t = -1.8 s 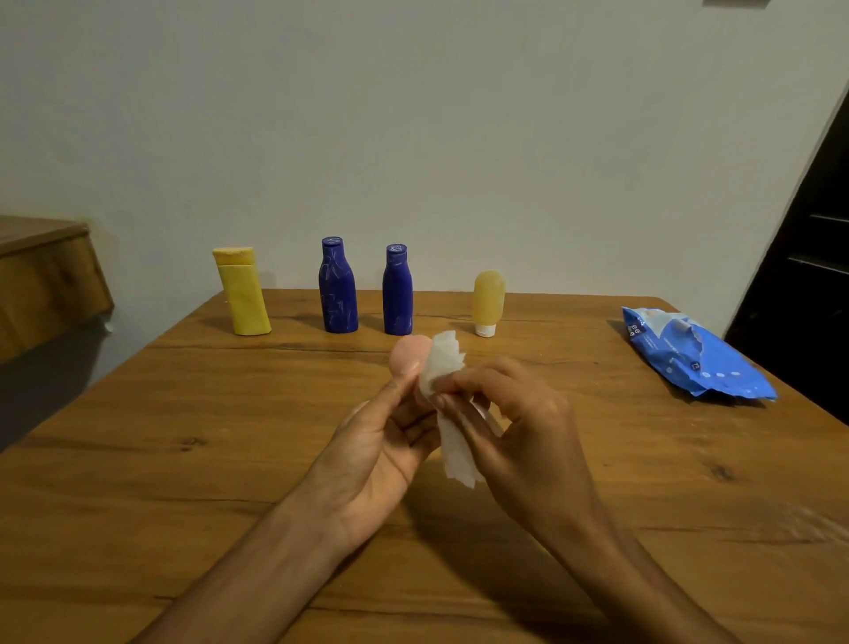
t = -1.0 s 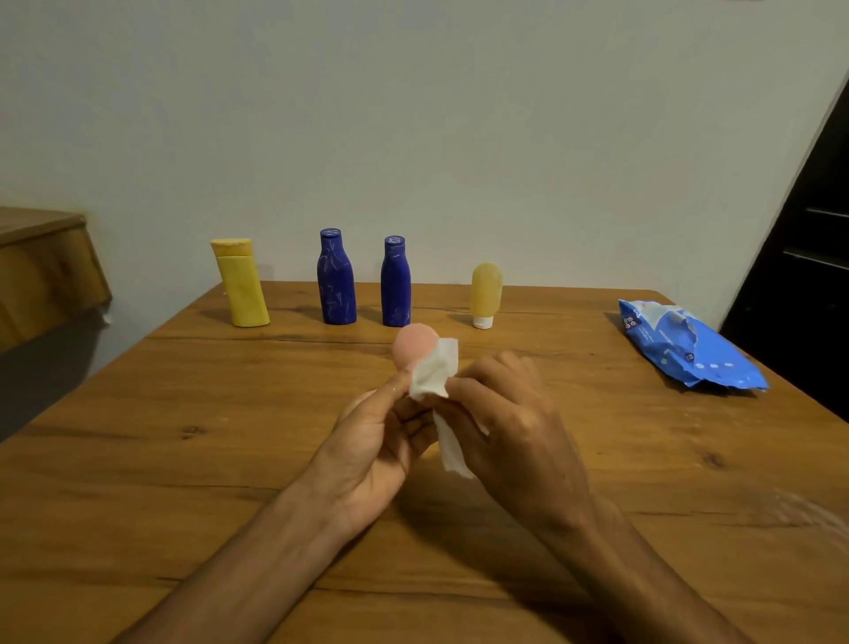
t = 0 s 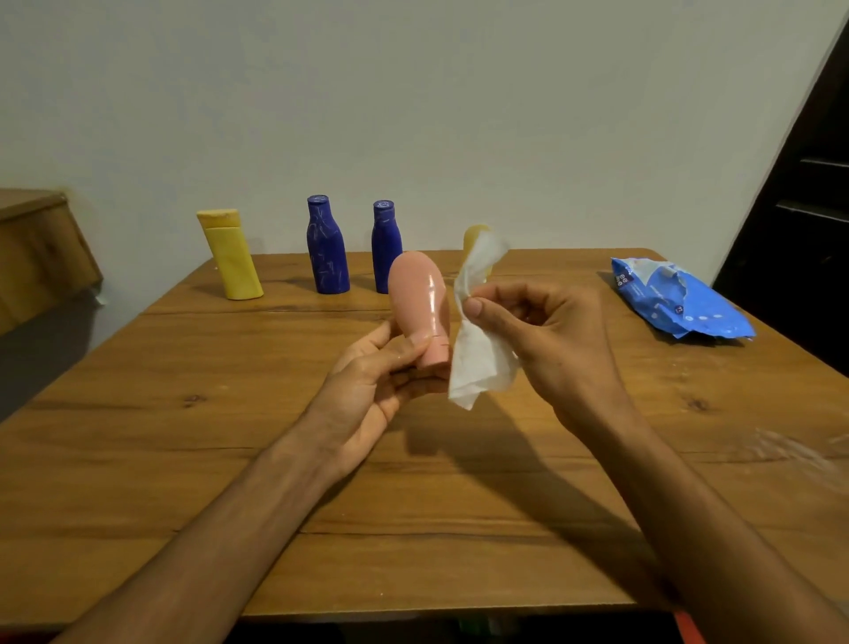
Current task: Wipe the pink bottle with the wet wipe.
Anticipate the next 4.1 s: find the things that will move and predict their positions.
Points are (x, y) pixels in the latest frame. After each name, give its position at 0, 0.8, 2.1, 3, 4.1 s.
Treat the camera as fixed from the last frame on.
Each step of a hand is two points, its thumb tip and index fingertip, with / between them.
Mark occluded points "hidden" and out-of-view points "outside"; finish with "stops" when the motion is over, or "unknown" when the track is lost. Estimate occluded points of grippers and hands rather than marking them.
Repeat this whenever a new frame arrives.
pink squeeze bottle: (421, 308) (414, 297) (448, 353) (460, 346) (429, 310)
white wet wipe: (478, 325) (467, 351) (441, 307) (485, 300) (444, 329)
left hand: (427, 335)/(434, 313) (409, 326)/(431, 308) (459, 376)/(458, 336) (469, 381)/(458, 330) (424, 340)/(442, 321)
right hand: (471, 302)/(469, 289) (455, 326)/(451, 317) (452, 334)/(444, 312) (489, 289)/(481, 272) (450, 340)/(432, 314)

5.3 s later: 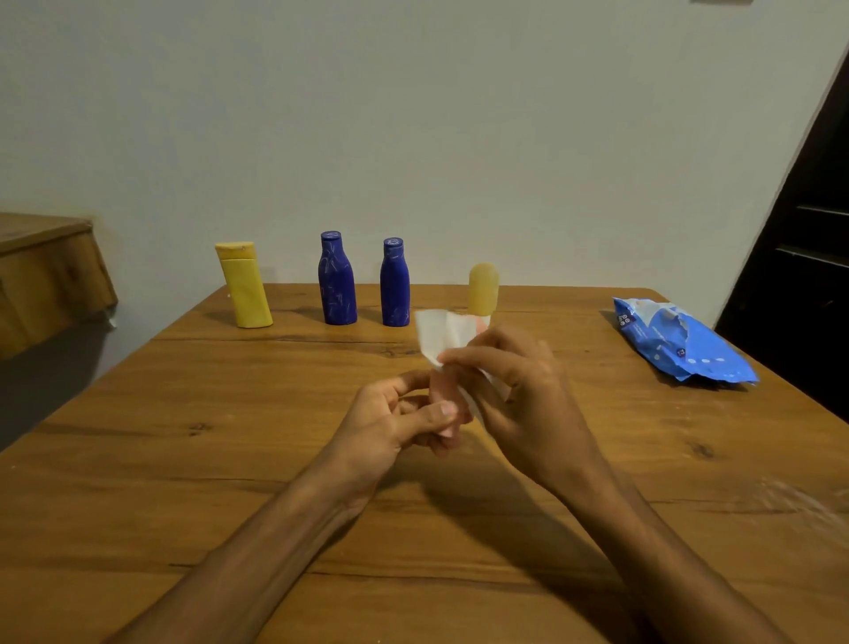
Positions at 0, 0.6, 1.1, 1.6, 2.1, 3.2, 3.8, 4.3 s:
pink squeeze bottle: (448, 388) (460, 351) (461, 372) (443, 362) (449, 348) (452, 356) (461, 354) (451, 353)
white wet wipe: (451, 343) (418, 374) (497, 336) (468, 342) (432, 352) (445, 360) (435, 355) (472, 340)
left hand: (455, 411)/(453, 378) (458, 421)/(441, 383) (467, 405)/(460, 379) (425, 352)/(454, 355) (426, 361)/(450, 379) (453, 407)/(450, 361) (457, 416)/(452, 369) (441, 390)/(454, 353)
right hand: (455, 380)/(445, 356) (442, 411)/(427, 392) (494, 329)/(492, 307) (469, 354)/(458, 334) (446, 393)/(420, 372) (458, 380)/(437, 360) (449, 398)/(435, 374) (476, 355)/(463, 328)

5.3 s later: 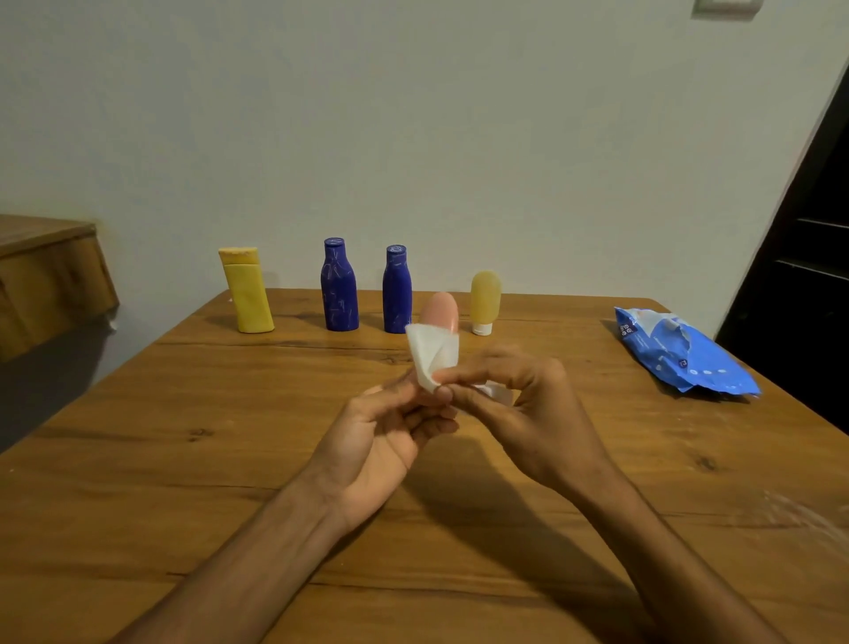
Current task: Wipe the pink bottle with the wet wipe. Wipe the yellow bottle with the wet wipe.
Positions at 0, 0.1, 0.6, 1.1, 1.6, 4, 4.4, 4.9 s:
pink squeeze bottle: (438, 339) (437, 338) (466, 369) (458, 386) (479, 354) (592, 362) stops
white wet wipe: (435, 360) (434, 363) (498, 331) (454, 343) (523, 351) (488, 320) (527, 293) (476, 363)
translucent yellow bottle with white cap: (484, 303) (484, 303) (484, 303) (484, 303) (484, 303) (484, 303) (459, 281) (438, 348)
left hand: (420, 383)/(442, 367) (419, 384)/(445, 367) (451, 412)/(471, 382) (475, 434)/(458, 384) (493, 397)/(480, 359) (483, 309)/(472, 307) (480, 316)/(455, 289) (468, 398)/(442, 354)
right hand: (444, 392)/(434, 370) (442, 395)/(432, 374) (500, 332)/(495, 311) (466, 374)/(455, 352) (529, 354)/(519, 345) (489, 334)/(484, 322) (532, 280)/(527, 271) (471, 359)/(468, 337)

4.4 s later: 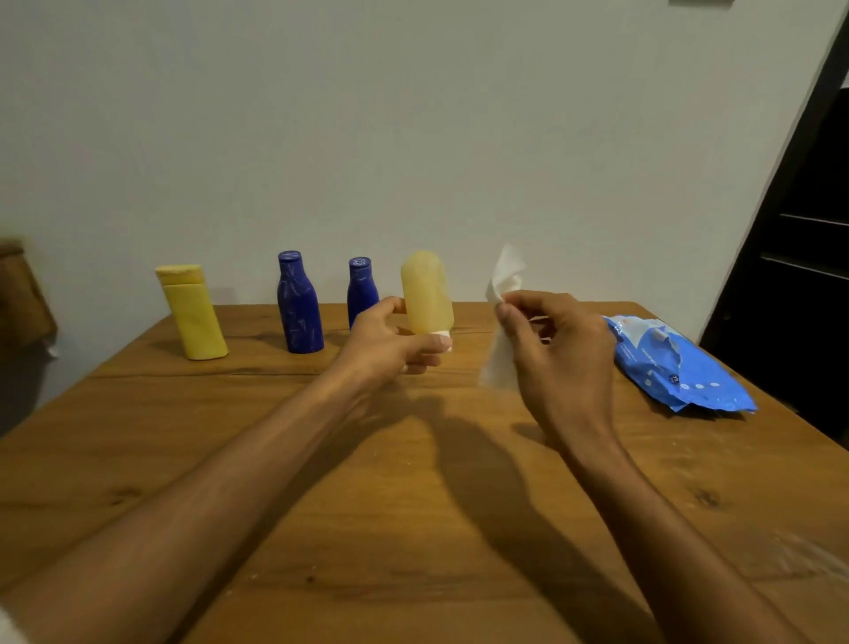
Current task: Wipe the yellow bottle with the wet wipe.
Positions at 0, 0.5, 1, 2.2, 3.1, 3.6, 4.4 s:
white wet wipe: (503, 316) (442, 411) (382, 430) (379, 440) (443, 394) (452, 373) (420, 382)
translucent yellow bottle with white cap: (427, 300) (395, 395) (404, 432) (429, 418) (417, 436) (435, 463) (435, 466)
left hand: (451, 340)/(423, 309) (432, 460)/(404, 395) (430, 502)/(407, 440) (433, 509)/(421, 446) (419, 494)/(422, 443) (437, 526)/(422, 440) (436, 517)/(426, 445)
right hand: (508, 301)/(501, 290) (435, 408)/(432, 379) (408, 457)/(392, 439) (397, 487)/(386, 462) (454, 411)/(441, 386) (468, 387)/(461, 364) (448, 408)/(438, 393)

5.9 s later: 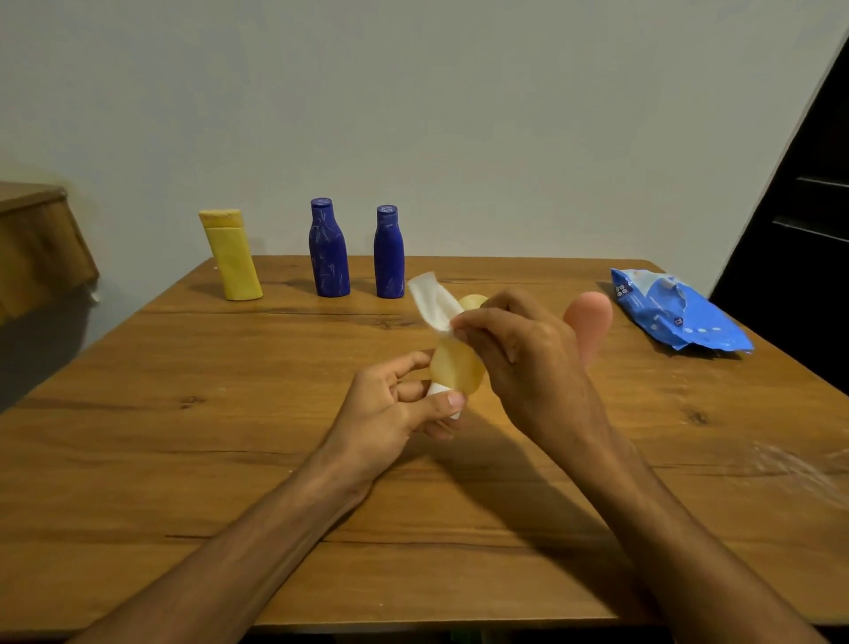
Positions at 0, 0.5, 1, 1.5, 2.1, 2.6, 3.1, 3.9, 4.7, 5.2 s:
white wet wipe: (438, 307) (460, 308) (444, 317) (480, 305) (445, 309) (412, 350) (485, 297) (484, 321) (487, 316) (441, 323)
translucent yellow bottle with white cap: (458, 357) (447, 338) (441, 339) (457, 349) (464, 369) (457, 337) (470, 360) (436, 324) stops
left hand: (465, 400)/(450, 353) (448, 374)/(445, 345) (439, 370)/(446, 350) (460, 387)/(465, 365) (469, 416)/(453, 362) (451, 394)/(441, 360) (466, 400)/(450, 343) (419, 350)/(441, 338) (444, 349)/(449, 339) (434, 356)/(450, 335)
right hand: (463, 333)/(458, 318) (473, 323)/(465, 308) (460, 341)/(449, 327) (488, 309)/(484, 291) (465, 328)/(453, 318) (432, 392)/(424, 367) (501, 308)/(498, 296) (480, 317)/(474, 302) (483, 314)/(480, 296) (449, 349)/(441, 333)

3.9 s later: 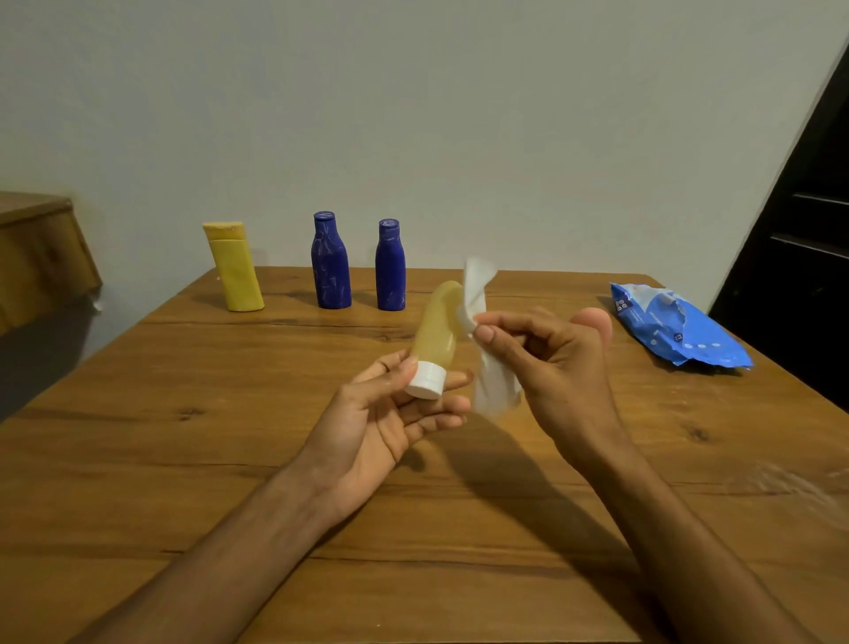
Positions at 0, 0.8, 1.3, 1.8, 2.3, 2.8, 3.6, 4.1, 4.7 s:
white wet wipe: (484, 336) (488, 332) (442, 338) (448, 318) (432, 346) (441, 318) (467, 300) (479, 313) (486, 309)
translucent yellow bottle with white cap: (436, 339) (448, 345) (443, 341) (459, 354) (465, 342) (456, 360) (465, 376) (453, 354) (453, 349)
left hand: (420, 365)/(442, 353) (444, 364)/(449, 353) (434, 371)/(451, 349) (456, 390)/(460, 357) (459, 386)/(464, 370) (473, 400)/(465, 353) (472, 408)/(473, 370) (455, 385)/(470, 361) (448, 378)/(469, 376)
right hand: (481, 333)/(475, 317) (484, 330)/(480, 312) (449, 364)/(441, 347) (463, 345)/(452, 328) (451, 370)/(441, 356) (459, 346)/(453, 326) (479, 332)/(475, 314) (479, 327)/(476, 312) (488, 318)/(489, 299)

